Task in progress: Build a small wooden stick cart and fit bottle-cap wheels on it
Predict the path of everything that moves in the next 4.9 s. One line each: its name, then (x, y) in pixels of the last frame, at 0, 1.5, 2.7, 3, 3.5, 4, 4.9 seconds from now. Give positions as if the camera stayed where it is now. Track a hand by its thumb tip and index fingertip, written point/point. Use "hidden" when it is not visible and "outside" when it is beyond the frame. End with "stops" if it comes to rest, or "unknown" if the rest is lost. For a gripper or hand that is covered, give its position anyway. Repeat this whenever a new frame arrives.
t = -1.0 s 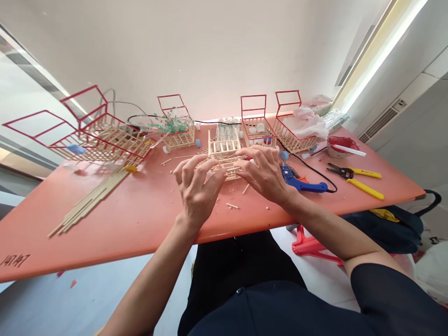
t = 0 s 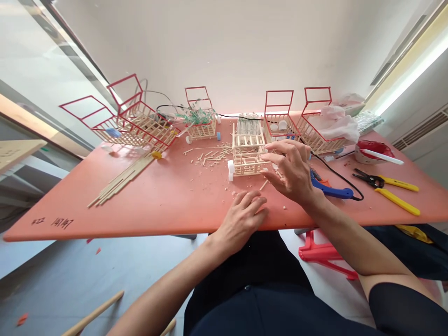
short wooden stick: hidden (205, 181) (207, 180) (201, 181) (190, 184) (170, 160) hidden
left hand: (261, 209)/(265, 212) (202, 185)/(204, 189) (204, 177)/(203, 181) (205, 158)/(204, 162) (191, 180)/(186, 186) (171, 161)/(171, 164) unknown
right hand: (260, 173)/(260, 158) (271, 164)/(270, 154) (272, 162)/(271, 154) (277, 160)/(275, 152) (275, 159)/(274, 153) (276, 159)/(274, 152) (279, 157)/(276, 150)

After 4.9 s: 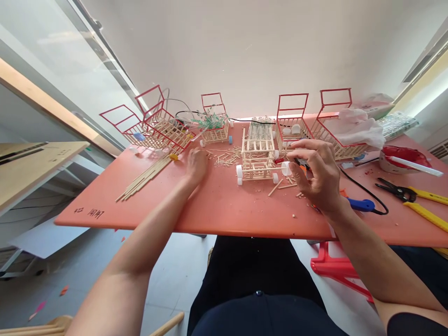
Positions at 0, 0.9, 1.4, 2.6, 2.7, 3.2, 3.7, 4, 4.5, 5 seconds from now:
right hand: (289, 164)/(287, 156) (269, 172)/(268, 166) (268, 171)/(266, 170) (268, 170)/(267, 168) (268, 170)/(267, 168) (269, 168)/(267, 168) (270, 170)/(269, 164) (271, 168)/(270, 167) stops

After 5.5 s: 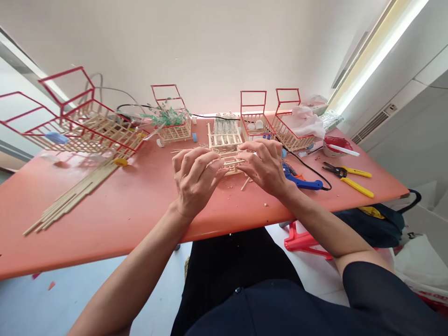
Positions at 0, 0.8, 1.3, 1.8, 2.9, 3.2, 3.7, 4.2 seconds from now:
unpainted wooden stick cart with white cap wheels: (226, 153) (226, 153) (227, 154) (227, 157) (226, 174) stops
left hand: (223, 167)/(226, 163) (221, 165)/(219, 159) (214, 134)/(207, 143) (218, 161)/(211, 159) (191, 162)/(193, 159) (204, 156)/(203, 150) (205, 140)/(205, 139) (239, 155)/(237, 156)
right hand: (237, 163)/(236, 157) (238, 165)/(238, 150) (237, 122)/(245, 136) (234, 151)/(243, 149) (259, 162)/(257, 163) (265, 144)/(261, 150) (262, 143)/(259, 150) (263, 151)/(260, 161)

